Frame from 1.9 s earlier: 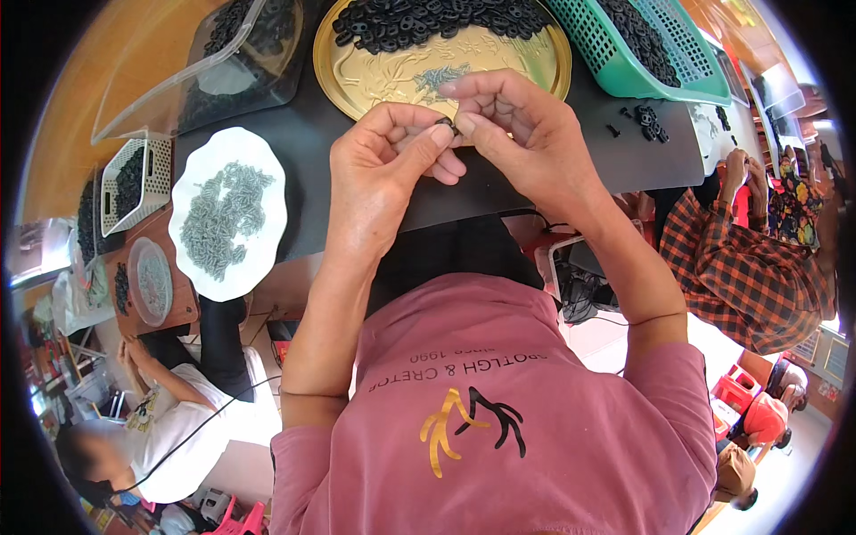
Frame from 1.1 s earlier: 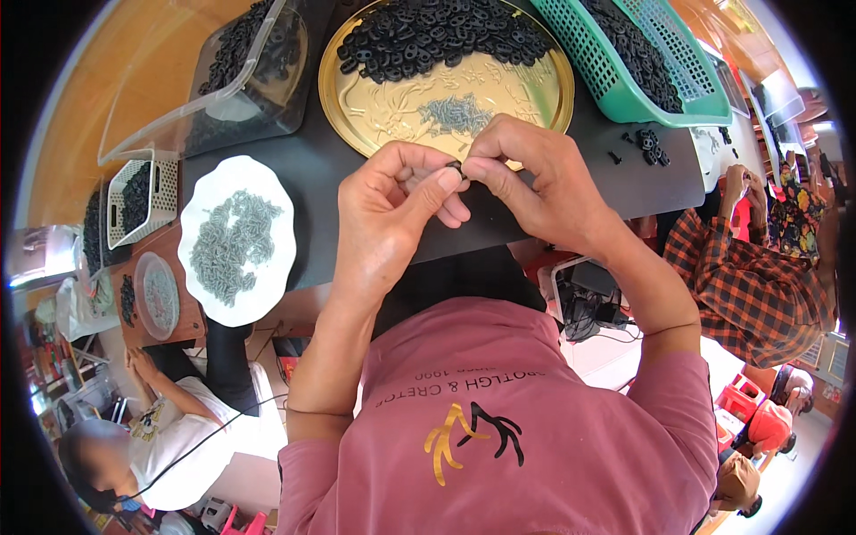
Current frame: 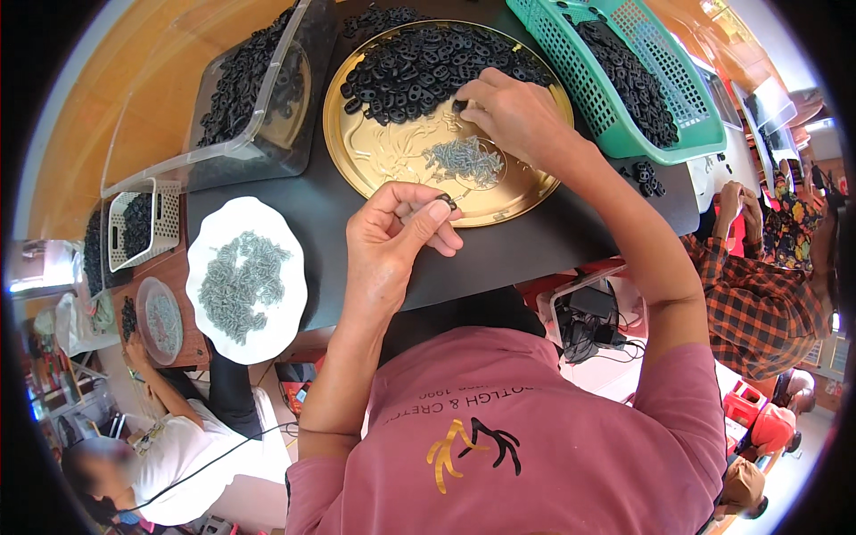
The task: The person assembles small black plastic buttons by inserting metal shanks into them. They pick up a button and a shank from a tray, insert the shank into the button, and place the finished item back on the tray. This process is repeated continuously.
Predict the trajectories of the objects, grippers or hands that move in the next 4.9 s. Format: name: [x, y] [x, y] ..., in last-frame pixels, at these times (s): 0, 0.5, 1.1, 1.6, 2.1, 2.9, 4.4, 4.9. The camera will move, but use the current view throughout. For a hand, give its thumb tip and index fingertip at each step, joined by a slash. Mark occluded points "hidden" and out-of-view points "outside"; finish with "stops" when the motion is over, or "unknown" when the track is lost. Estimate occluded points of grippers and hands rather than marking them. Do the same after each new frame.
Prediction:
small black plastic insert: [447, 202] [449, 198] [452, 189] [450, 193] [449, 193] [454, 198] [471, 229] [463, 235]
black oval button shell: [460, 106] [465, 112] [476, 150] [477, 169] [483, 164] [470, 178] [470, 216] [462, 223]
left hand: [441, 205]/[439, 197] [442, 201]/[442, 192] [442, 192]/[446, 176] [441, 198]/[443, 181] [438, 196]/[440, 183] [447, 199]/[446, 194] [473, 240]/[464, 196] [477, 243]/[464, 213]
right hand: [471, 115]/[472, 102] [476, 115]/[472, 103] [499, 151]/[487, 143] [493, 184]/[475, 158] [495, 169]/[484, 157] [485, 183]/[473, 163] [488, 212]/[481, 203] [475, 201]/[486, 233]

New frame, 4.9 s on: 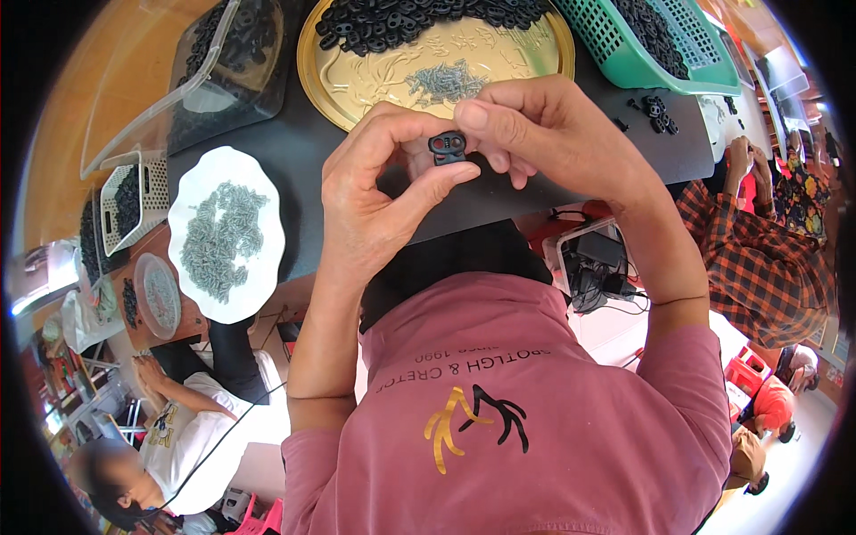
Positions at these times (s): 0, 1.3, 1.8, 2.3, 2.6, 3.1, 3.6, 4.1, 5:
small black plastic insert: [449, 158] [444, 142] [440, 134] [439, 139] [434, 139] [437, 144] [437, 148] [435, 149] hidden
black oval button shell: [447, 143] [443, 132] [439, 120] [438, 123] [435, 126] [437, 132] [436, 134] [434, 135] [429, 141]
left hand: [467, 168]/[448, 133] [445, 149]/[448, 97] [441, 146]/[430, 95] [448, 152]/[436, 103] [443, 150]/[440, 105] [444, 157]/[439, 111] [436, 162]/[437, 113] [434, 167]/[434, 118] [442, 163]/[434, 128]
right hand: [459, 114]/[476, 156] [462, 121]/[448, 134] [463, 109]/[446, 116] [466, 111]/[455, 113] [462, 122]/[455, 118] [463, 129]/[460, 130] [463, 118]/[453, 105] [452, 119]/[458, 151] [448, 128]/[457, 160]

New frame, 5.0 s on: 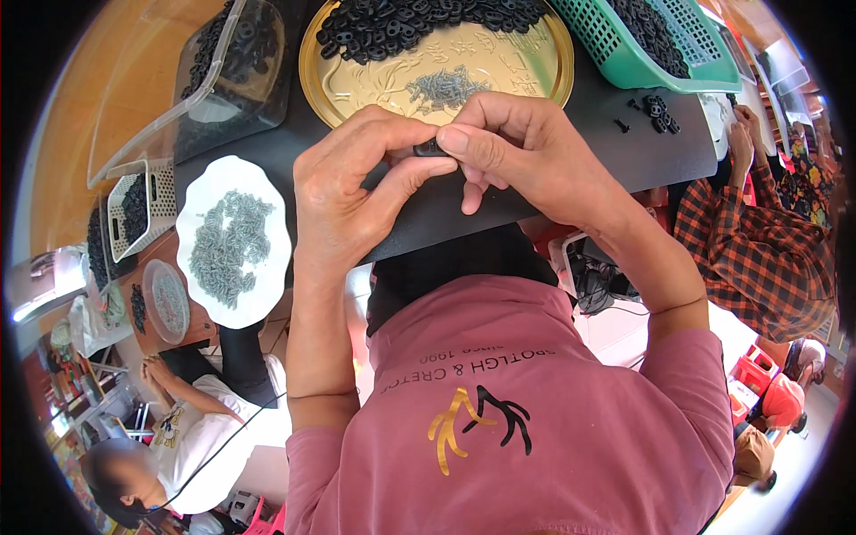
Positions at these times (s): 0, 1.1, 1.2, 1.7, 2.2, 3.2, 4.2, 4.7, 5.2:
black oval button shell: [429, 147] [436, 129] [433, 130] [422, 134] [411, 139] [447, 125] [450, 128] [443, 130] [447, 134]
left hand: [443, 169]/[434, 135] [431, 146]/[430, 91] [434, 151]/[433, 95] [417, 127]/[415, 83] [425, 147]/[409, 63] [447, 150]/[429, 108] [453, 148]/[440, 109] [445, 150]/[432, 110] [455, 158]/[441, 113]
right hand: [447, 134]/[457, 165] [470, 121]/[449, 113] [467, 126]/[446, 116] [461, 114]/[442, 138] [438, 124]/[414, 151] [460, 119]/[451, 111] [463, 109]/[455, 126] [460, 114]/[453, 134] [457, 114]/[452, 136]

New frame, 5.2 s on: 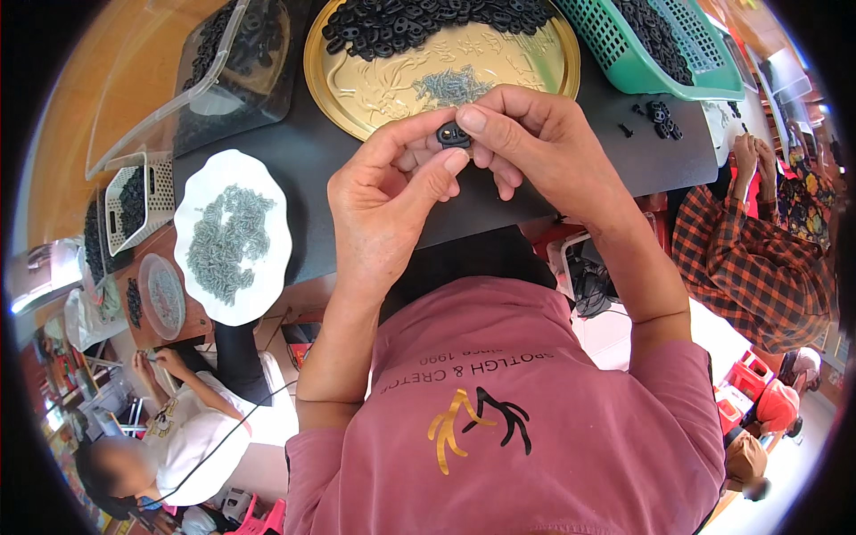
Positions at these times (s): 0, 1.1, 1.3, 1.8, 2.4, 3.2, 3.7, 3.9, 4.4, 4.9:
small black plastic insert: hidden hidden hidden hidden hidden hidden hidden hidden [438, 51] [447, 68]
left hand: [461, 160]/[449, 113] [463, 161]/[451, 126] [458, 160]/[447, 129] [459, 165]/[450, 120] [434, 163]/[430, 124] [442, 158]/[449, 146] [450, 164]/[458, 151] [453, 165]/[460, 152] [451, 166]/[459, 152] [430, 145]/[433, 128]
right hand: [466, 114]/[459, 137] [470, 118]/[470, 152] [466, 125]/[471, 158] [465, 124]/[465, 153] outside [453, 40]/[441, 31] [453, 38]/[444, 28] [467, 42]/[464, 35] [458, 49]/[454, 43] [463, 74]/[465, 79]

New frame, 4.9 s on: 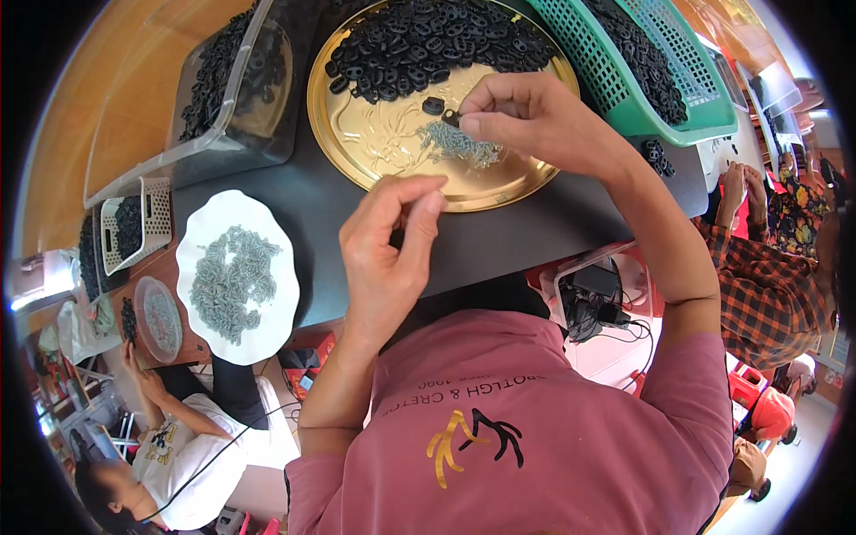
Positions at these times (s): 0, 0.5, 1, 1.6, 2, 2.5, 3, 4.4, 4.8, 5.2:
small black plastic insert: [452, 118] [446, 194] [434, 222] [434, 220] [434, 218] [429, 217] [425, 217] [447, 185] stops
left hand: [436, 200]/[438, 181] [447, 203]/[445, 188] [433, 231]/[431, 217] unknown
right hand: [468, 126]/[469, 128] [472, 203]/[475, 192] [496, 147]/[501, 137] [449, 152]/[447, 140] [439, 153]/[438, 141] [435, 120]/[441, 111] [489, 175]/[490, 168] [467, 170]/[457, 167] [466, 173]/[461, 171] [464, 174]/[462, 172]

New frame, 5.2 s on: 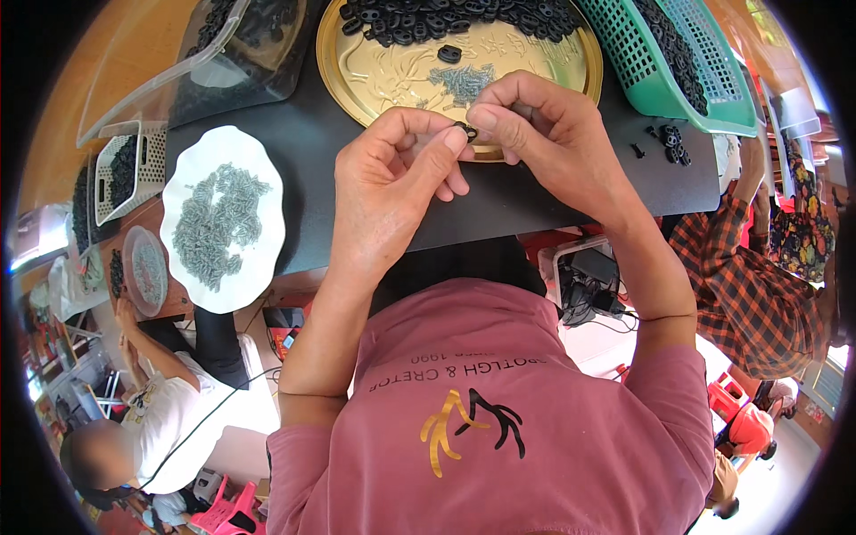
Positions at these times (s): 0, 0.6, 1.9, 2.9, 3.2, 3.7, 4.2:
small black plastic insert: [461, 128] [456, 126] [455, 127] [442, 127] [424, 111] [458, 105] [457, 114]
black oval button shell: [449, 55] [449, 55] [449, 55] [446, 55] [448, 50] [448, 85] [445, 95]
right hand: [478, 118]/[476, 119] [465, 121]/[472, 122] [464, 125]/[476, 122] [450, 57]/[451, 44] [453, 49]/[450, 45] [457, 75]/[443, 66] [468, 67]/[469, 111]

